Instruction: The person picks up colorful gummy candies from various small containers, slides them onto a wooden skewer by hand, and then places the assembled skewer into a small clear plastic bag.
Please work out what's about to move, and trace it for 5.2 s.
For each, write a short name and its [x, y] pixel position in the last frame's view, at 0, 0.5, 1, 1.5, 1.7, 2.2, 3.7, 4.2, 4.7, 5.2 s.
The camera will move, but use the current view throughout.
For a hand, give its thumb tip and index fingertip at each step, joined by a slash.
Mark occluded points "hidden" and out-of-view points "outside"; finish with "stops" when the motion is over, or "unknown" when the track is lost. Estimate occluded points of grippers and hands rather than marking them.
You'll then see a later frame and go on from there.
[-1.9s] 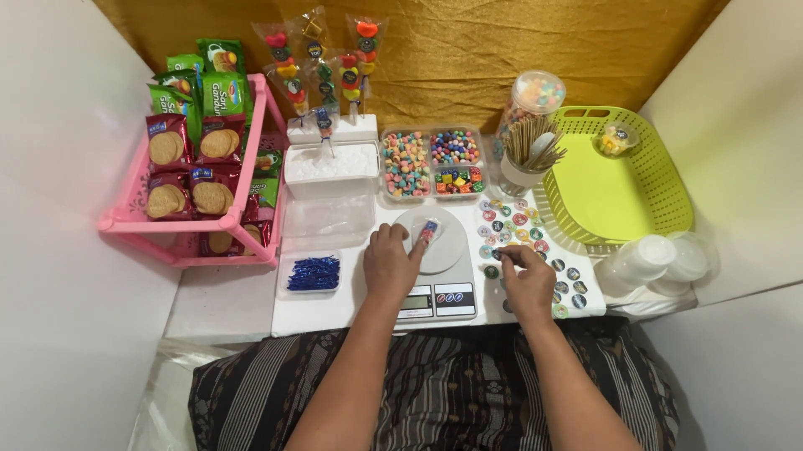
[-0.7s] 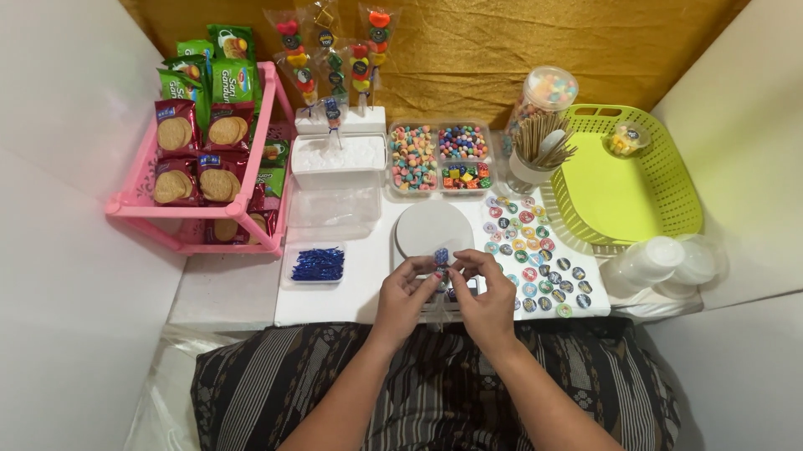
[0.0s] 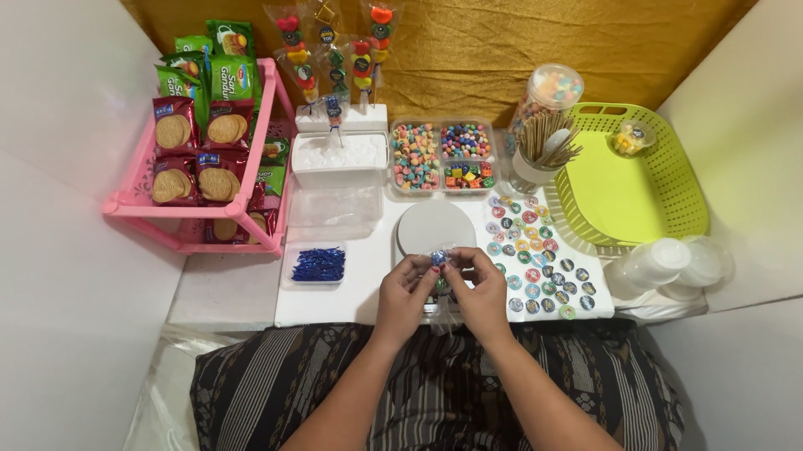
candy skewer in clear plastic bag: [440, 276] [437, 276] [429, 271] [431, 274] [435, 274] [415, 259] [405, 244] [395, 248] [383, 243] [382, 242]
dark round sticker: hidden hidden hidden hidden hidden [413, 251] [399, 233] [386, 241] [374, 235] [374, 232]
left hand: [435, 269]/[438, 266] [431, 268]/[433, 266] [423, 260]/[421, 256] [425, 262]/[421, 258] [429, 267]/[424, 256] [418, 261]/[411, 255] [424, 274]/[392, 235] [417, 269]/[386, 238] [407, 264]/[374, 237] [404, 266]/[375, 240]
right hand: [440, 266]/[445, 253] [440, 266]/[444, 261] [431, 265]/[432, 257] [436, 265]/[434, 259] [439, 263]/[437, 258] [420, 293]/[425, 273] [445, 273]/[438, 271] [430, 287]/[430, 284] [437, 285]/[434, 281] [422, 296]/[422, 291]

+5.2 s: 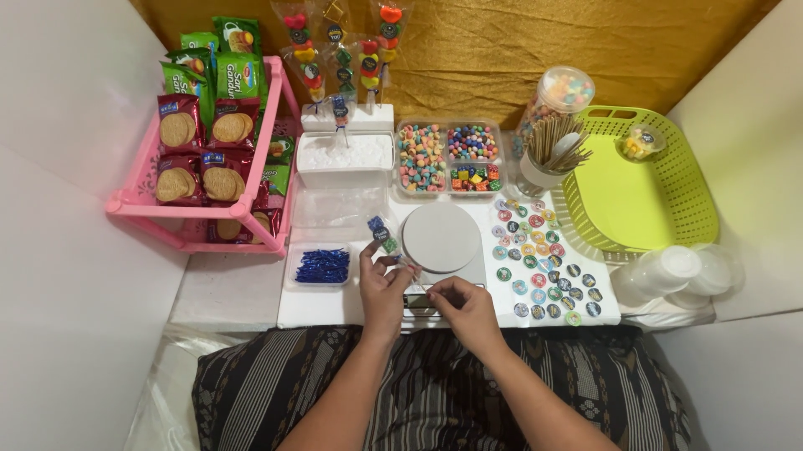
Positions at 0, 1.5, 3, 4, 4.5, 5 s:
candy skewer in clear plastic bag: [389, 244] [407, 253] [398, 262] [385, 257] [394, 256] [403, 253]
dark round sticker: [381, 234] [397, 244] [385, 255] [372, 253] [384, 251] [394, 244]
left hand: [411, 269]/[382, 242] [415, 267]/[403, 246] [420, 273]/[392, 255] [409, 262]/[388, 248] [429, 277]/[403, 252] [432, 278]/[406, 250]
right hand: [429, 299]/[429, 294] [449, 284]/[438, 284] [436, 289]/[435, 274] [449, 282]/[438, 274] [451, 285]/[443, 279] [439, 289]/[441, 279]

